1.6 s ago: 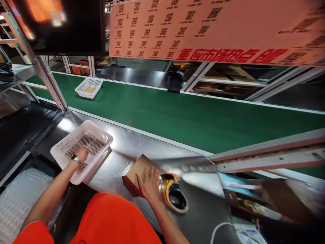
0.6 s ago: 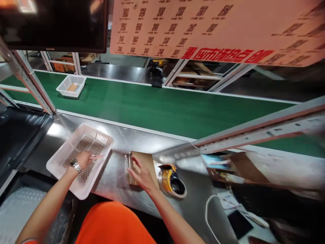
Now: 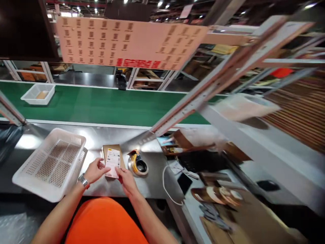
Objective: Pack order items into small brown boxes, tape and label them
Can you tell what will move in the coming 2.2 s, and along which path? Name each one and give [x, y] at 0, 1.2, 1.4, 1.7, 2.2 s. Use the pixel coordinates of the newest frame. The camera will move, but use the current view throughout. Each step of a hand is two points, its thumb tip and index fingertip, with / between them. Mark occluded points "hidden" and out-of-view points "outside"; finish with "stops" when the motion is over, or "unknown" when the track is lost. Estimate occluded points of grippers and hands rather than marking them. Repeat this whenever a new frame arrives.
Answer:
white shipping label: [113, 163] [158, 198] [164, 203] [169, 205] [161, 203]
left hand: [110, 169]/[108, 164] [170, 213]/[156, 211] [178, 221]/[163, 218] [184, 226]/[169, 222] [170, 218]/[161, 218]
right hand: [115, 167]/[114, 172] [182, 223]/[165, 218] [190, 230]/[171, 222] [193, 234]/[173, 226] [188, 231]/[168, 223]

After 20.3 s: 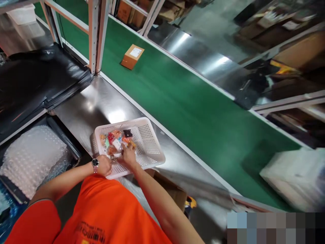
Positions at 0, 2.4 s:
left hand: [111, 170]/[109, 169] [112, 133]/[116, 129]

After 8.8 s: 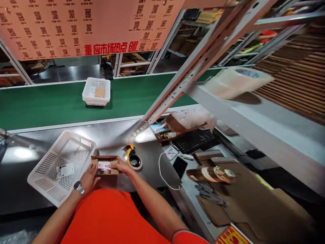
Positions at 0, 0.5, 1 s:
left hand: [97, 176]/[99, 168] [99, 165]/[95, 157] [99, 164]/[93, 156]

